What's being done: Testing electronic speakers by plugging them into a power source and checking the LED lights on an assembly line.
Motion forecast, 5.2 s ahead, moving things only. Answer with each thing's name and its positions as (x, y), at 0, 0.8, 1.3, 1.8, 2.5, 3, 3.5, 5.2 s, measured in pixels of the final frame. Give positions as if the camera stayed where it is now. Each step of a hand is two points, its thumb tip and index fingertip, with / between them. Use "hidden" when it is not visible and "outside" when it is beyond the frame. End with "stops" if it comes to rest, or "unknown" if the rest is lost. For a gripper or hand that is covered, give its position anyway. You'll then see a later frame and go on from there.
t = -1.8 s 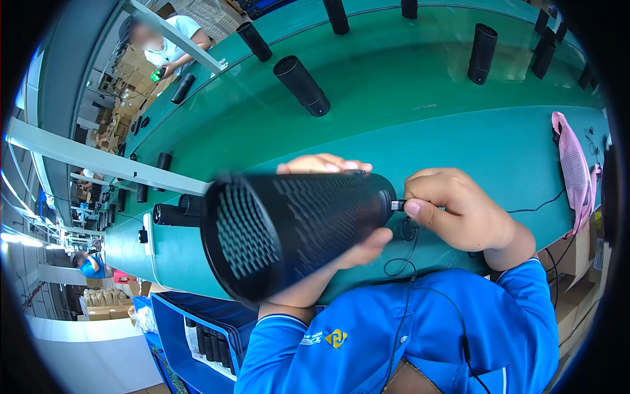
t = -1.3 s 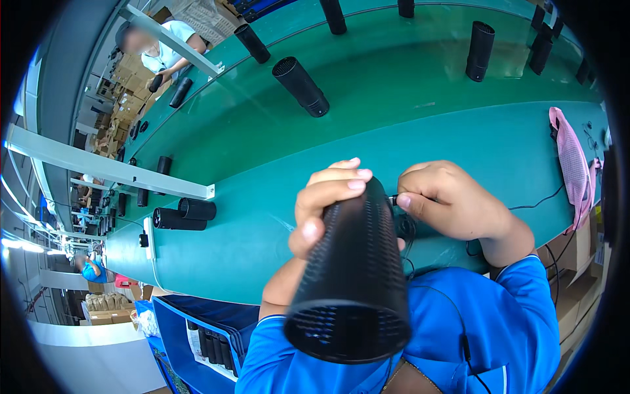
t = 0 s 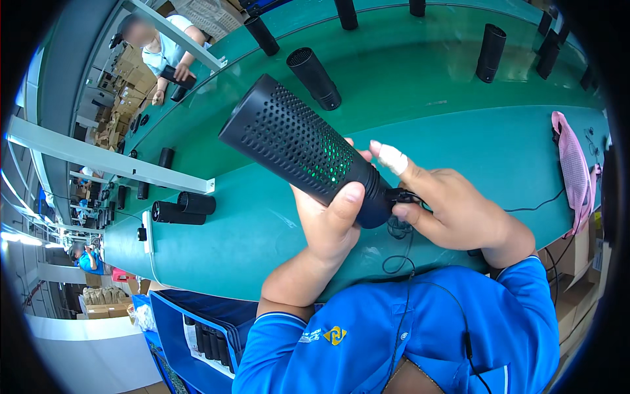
black perforated cylindrical speaker: (307, 150) (298, 146) (306, 145) (321, 138) (436, 262) (431, 264) (425, 266) (417, 260)
black USB power cable: (402, 195) (391, 191) (401, 189) (396, 173) (374, 149) (372, 150) (370, 151) (362, 151)
left hand: (351, 191)/(326, 139) (352, 185)/(314, 138) (346, 189)/(315, 135) (377, 188)/(331, 132) unknown
right hand: (406, 213)/(380, 157) (391, 204)/(395, 197) (403, 197)/(405, 193) (394, 201)/(379, 141) (385, 206)/(379, 172) unknown

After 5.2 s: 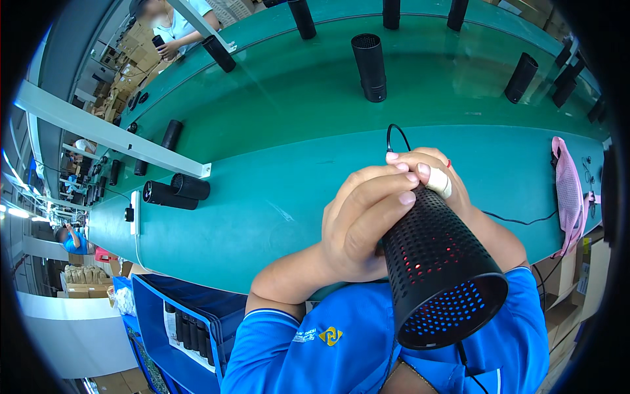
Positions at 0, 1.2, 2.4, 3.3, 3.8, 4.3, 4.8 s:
black perforated cylindrical speaker: (439, 264) (436, 271) (448, 268) (448, 274) (443, 264) (357, 249) (322, 152)
black USB power cable: (390, 148) (386, 151) (402, 160) (399, 164) (390, 161) (344, 145) (393, 196)
left hand: (421, 222)/(414, 200) (418, 232)/(409, 207) (426, 241)/(425, 207) (425, 240)/(423, 210) (421, 232)/(423, 198) (391, 236)/(363, 160) (300, 166)/(345, 124)
right hand: (393, 209)/(400, 169) (391, 206)/(395, 170) (409, 197)/(394, 177) (399, 195)/(387, 191) (393, 180)/(383, 190) (389, 218)/(387, 230) (410, 189)/(398, 181)

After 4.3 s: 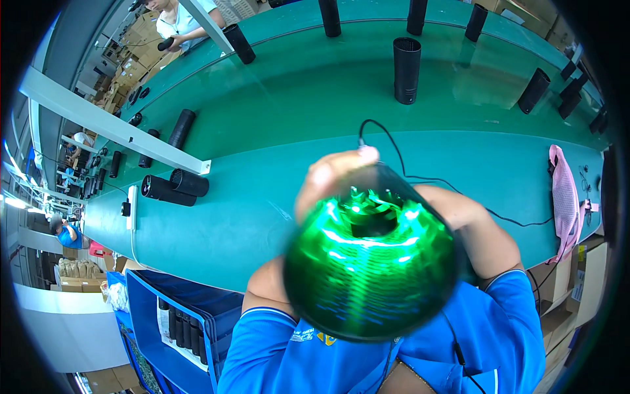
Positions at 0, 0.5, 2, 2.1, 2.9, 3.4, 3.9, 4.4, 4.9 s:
black perforated cylindrical speaker: (372, 246) (336, 149) (262, 110) (284, 96) (320, 82) stops
black perforated cylindrical speaker: (181, 129) (181, 129) (181, 129) (181, 129) (190, 129) (196, 128) (240, 75) (311, 130) (302, 148)
black USB power cable: (362, 141) (402, 196) (418, 114) (390, 135) (384, 150) (384, 148) (390, 148) (423, 208) (405, 200)
left hand: (405, 234)/(382, 157) (313, 161)/(358, 122) (260, 106)/(262, 91) (286, 93)/(273, 84) (205, 113)/(182, 111) (197, 131)/(183, 134) (223, 83)/(241, 71) (282, 149)/(335, 87) (303, 195)/(324, 100)
right hand: (396, 219)/(393, 231) (420, 190)/(408, 181) (415, 121)/(407, 128) (392, 138)/(385, 145) (384, 158)/(379, 164) (387, 154)/(381, 160) (391, 155)/(386, 165) (435, 199)/(426, 219) (418, 199)/(421, 219)

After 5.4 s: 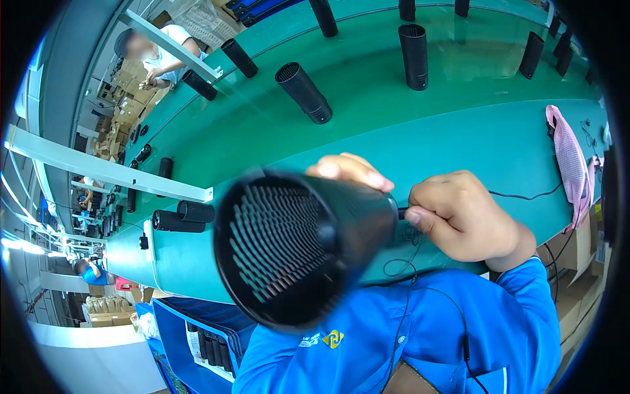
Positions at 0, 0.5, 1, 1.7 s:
black perforated cylindrical speaker: (305, 241) (298, 147) (298, 148) (308, 147)
black USB power cable: (404, 213) (387, 191) (392, 194) (397, 196)
left hand: (346, 214)/(333, 159) (266, 188)/(316, 126) (277, 191)/(311, 124) (286, 191)/(327, 130)
right hand: (413, 215)/(427, 222) (413, 201)/(398, 160) (409, 202)/(406, 180) (400, 211)/(406, 208)

